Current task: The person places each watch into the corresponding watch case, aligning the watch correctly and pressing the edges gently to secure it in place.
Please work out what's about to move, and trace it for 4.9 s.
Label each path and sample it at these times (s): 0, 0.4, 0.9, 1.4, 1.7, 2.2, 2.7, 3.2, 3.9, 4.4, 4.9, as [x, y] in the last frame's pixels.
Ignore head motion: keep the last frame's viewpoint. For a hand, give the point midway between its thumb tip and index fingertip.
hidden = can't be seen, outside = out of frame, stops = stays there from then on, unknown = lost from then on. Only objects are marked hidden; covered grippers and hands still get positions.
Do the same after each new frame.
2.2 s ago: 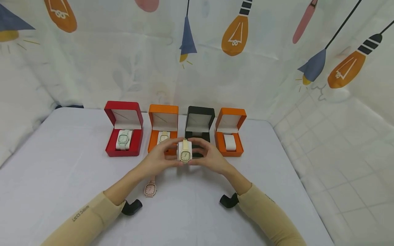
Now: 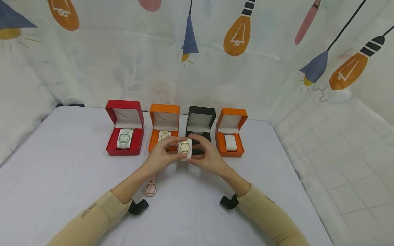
cream watch on white cushion: [185, 148] [186, 148] [189, 148] [196, 142] stops
left hand: [180, 148] [180, 148] [181, 148] [178, 149] [179, 150] [178, 151] [178, 152] [179, 154] [180, 158] stops
right hand: [181, 150] [181, 150] [185, 150] [192, 144] [195, 141] stops

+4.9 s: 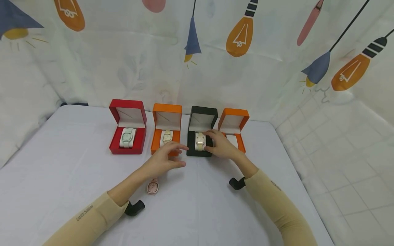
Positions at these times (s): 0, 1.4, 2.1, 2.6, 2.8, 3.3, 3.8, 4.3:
left hand: [180, 158] [171, 163] [161, 165] [154, 167] [150, 167] [146, 171] [150, 178] [151, 181]
right hand: [197, 141] [227, 141] [227, 143] [228, 143] [229, 142] [230, 137] [230, 136] [227, 139]

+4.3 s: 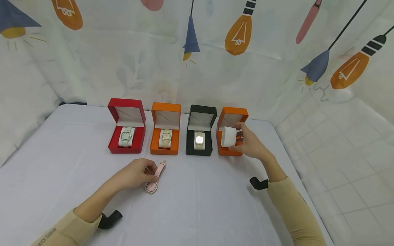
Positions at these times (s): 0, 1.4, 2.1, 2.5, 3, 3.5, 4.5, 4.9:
pink watch: [154, 182] [167, 169] [174, 161] [178, 160] [182, 161] [181, 163] [184, 154] [183, 150]
white watch cushion: [228, 137] [219, 141] [203, 150] [197, 153] [194, 157] [192, 157] [193, 149] [193, 147]
left hand: [150, 180] [161, 166] [166, 158] [171, 157] [175, 158] [175, 159] [179, 156] [178, 155]
right hand: [226, 138] [216, 141] [199, 151] [194, 154] [190, 157] [186, 157] [188, 150] [187, 148]

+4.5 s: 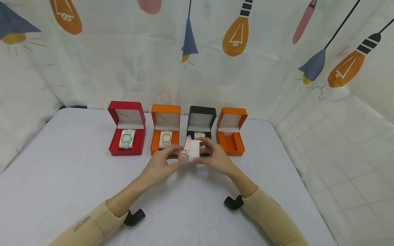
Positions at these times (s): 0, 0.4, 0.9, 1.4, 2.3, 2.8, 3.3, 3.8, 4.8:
pink watch: [184, 154] [183, 151] [179, 149] [176, 147] [179, 147] [179, 145] [180, 145] [185, 145] [184, 149]
white watch cushion: [193, 150] [193, 148] [188, 148] [185, 146] [188, 146] stops
left hand: [179, 157] [178, 156] [174, 152] [172, 151] [175, 151] [175, 149] stops
right hand: [188, 151] [187, 149] [184, 148] [180, 148] [183, 147] stops

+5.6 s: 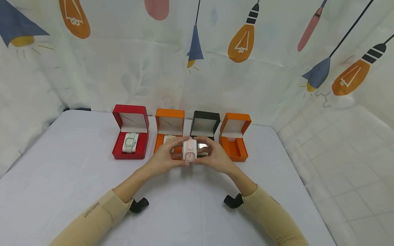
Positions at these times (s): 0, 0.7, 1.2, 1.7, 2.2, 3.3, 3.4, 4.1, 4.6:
pink watch: [190, 154] [190, 153] [190, 152] [189, 151] [190, 150] [199, 149] [203, 148] [225, 144] [236, 142]
white watch cushion: [190, 149] [190, 149] [190, 149] [190, 148] [190, 150] [198, 149] [201, 148] [222, 145] [234, 143]
right hand: [187, 151] [186, 152] [186, 151] [186, 150] [186, 152] [194, 150] [197, 150] [219, 146] [231, 144]

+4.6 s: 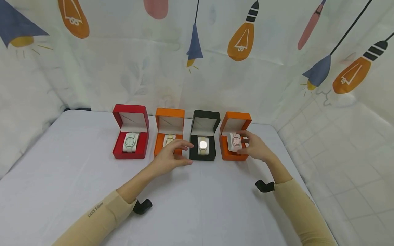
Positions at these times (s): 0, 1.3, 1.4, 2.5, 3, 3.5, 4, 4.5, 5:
left hand: [186, 156] [187, 157] [189, 157] [214, 133] [222, 123] [226, 115] [226, 115] [228, 117] [229, 120]
right hand: [231, 143] [231, 146] [232, 146] [247, 116] [242, 112] [239, 114] [240, 116] stops

